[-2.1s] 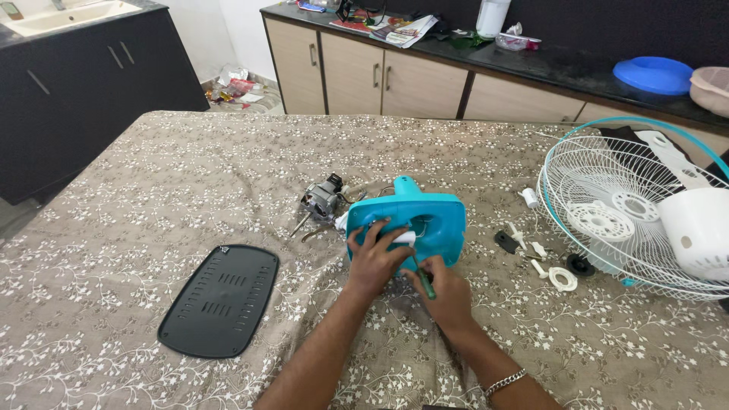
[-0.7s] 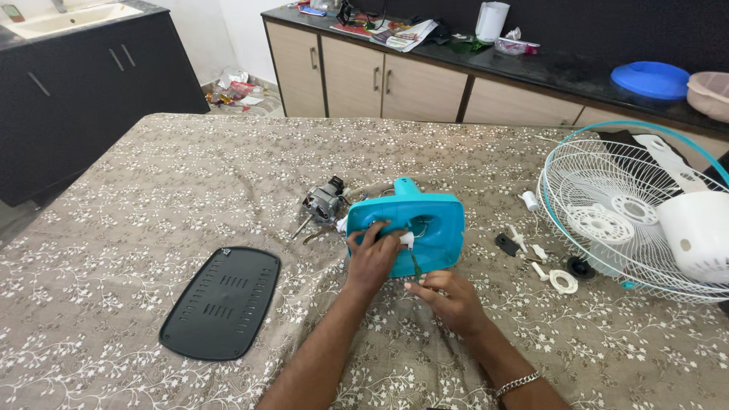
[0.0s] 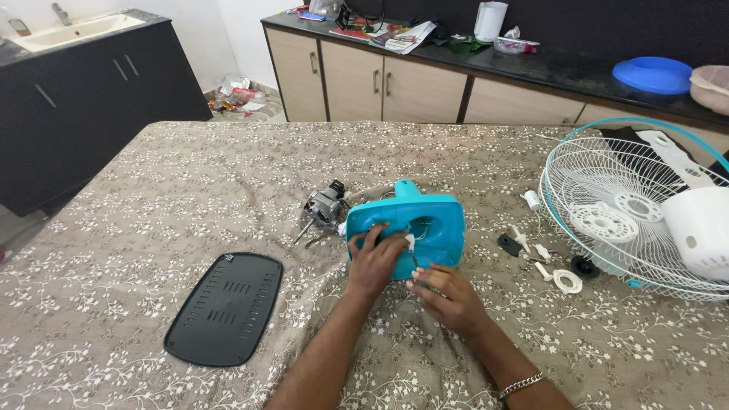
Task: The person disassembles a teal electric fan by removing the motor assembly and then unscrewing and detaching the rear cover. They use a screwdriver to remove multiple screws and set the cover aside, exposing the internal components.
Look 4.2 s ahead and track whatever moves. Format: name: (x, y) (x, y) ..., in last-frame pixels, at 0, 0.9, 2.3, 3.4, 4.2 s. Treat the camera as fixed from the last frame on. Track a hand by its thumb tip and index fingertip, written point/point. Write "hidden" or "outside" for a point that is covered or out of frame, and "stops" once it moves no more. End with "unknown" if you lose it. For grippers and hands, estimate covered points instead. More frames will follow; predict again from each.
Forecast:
green-handled screwdriver: (416, 268) (415, 264) (418, 265) (418, 269) (462, 266)
left hand: (402, 250)/(404, 242) (409, 253)/(408, 241) (410, 255)/(407, 248) (409, 254)/(407, 249) (416, 259)/(412, 258)
right hand: (422, 300)/(413, 288) (421, 298)/(410, 289) (422, 295)/(415, 288) (419, 293)/(416, 286) (463, 260)/(450, 257)

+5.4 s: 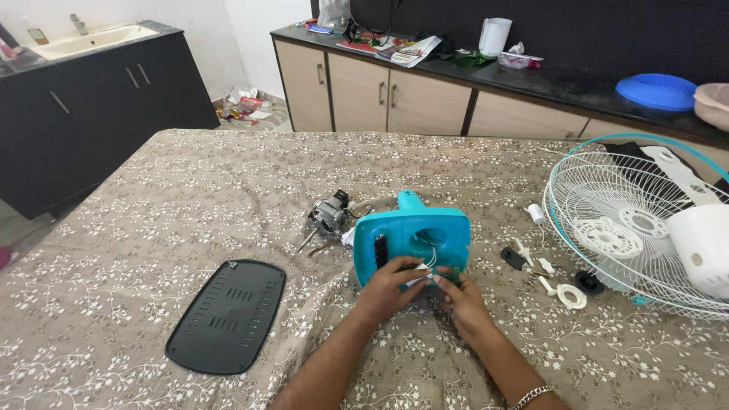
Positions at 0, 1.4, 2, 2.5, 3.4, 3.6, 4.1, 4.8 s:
green-handled screwdriver: (449, 276) (455, 278) (463, 279) (466, 278) (415, 269) (401, 276) (400, 269) (395, 270)
white cylindrical capacitor: (418, 273) (426, 289) (436, 287) (441, 288) hidden hidden (441, 288) (441, 288)
left hand: (426, 285)/(427, 272) (299, 280)/(291, 280) (275, 288)/(262, 287) (345, 249)/(323, 225) (387, 244)/(380, 232) (384, 246)/(380, 234) stops
right hand: (438, 279)/(437, 271) (439, 278)/(440, 278) (446, 275)/(447, 276) (450, 272)/(456, 268) (415, 266)/(397, 255) (400, 259)/(389, 268) (402, 255)/(393, 264) (397, 259)/(388, 265)

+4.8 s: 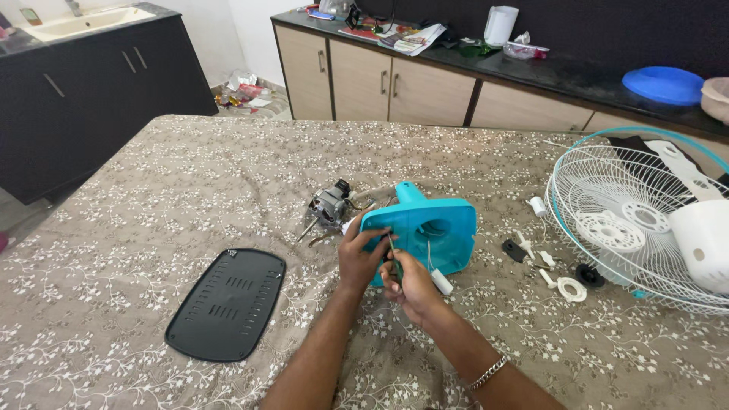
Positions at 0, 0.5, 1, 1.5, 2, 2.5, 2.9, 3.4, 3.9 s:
green-handled screwdriver: (396, 263) (401, 262) (389, 257) (388, 259) (387, 250) stops
left hand: (391, 239)/(384, 229) (391, 243)/(389, 232) (386, 243)/(389, 233) (390, 239)/(391, 233) (390, 247)/(381, 227) (388, 246)/(386, 234) (387, 248)/(381, 225) (367, 233)/(365, 229) (384, 246)/(375, 224)
right hand: (398, 252)/(389, 257) (400, 244)/(393, 249) (403, 238)/(387, 251) (375, 295)/(379, 276) (386, 278)/(378, 269) (382, 289)/(369, 280) (391, 274)/(381, 264) stops

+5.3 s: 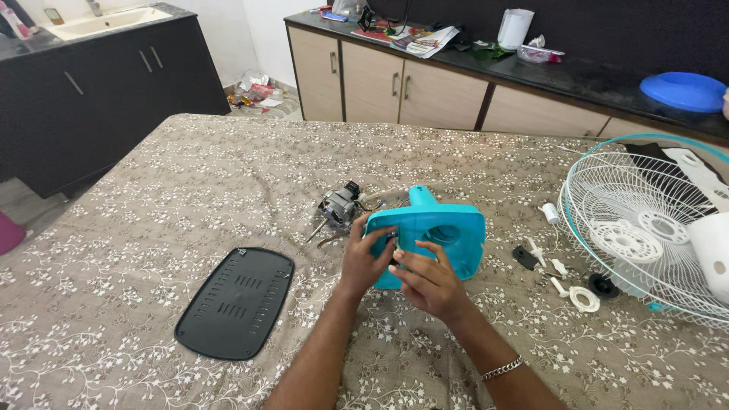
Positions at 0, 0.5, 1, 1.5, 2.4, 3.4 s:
green-handled screwdriver: (399, 249) (401, 257) (404, 254) (428, 258) (417, 271) (406, 284)
small metal screw: hidden hidden hidden hidden (401, 238) (292, 276)
left hand: (393, 242)/(392, 226) (394, 243)/(394, 226) (395, 242)/(396, 229) (400, 237)/(389, 234) (397, 237)/(387, 232) (292, 276)/(286, 268)
right hand: (403, 275)/(394, 269) (397, 280)/(390, 274) (401, 270)/(406, 262) (424, 257)/(429, 241) (406, 272)/(408, 256) (392, 287)/(391, 269)

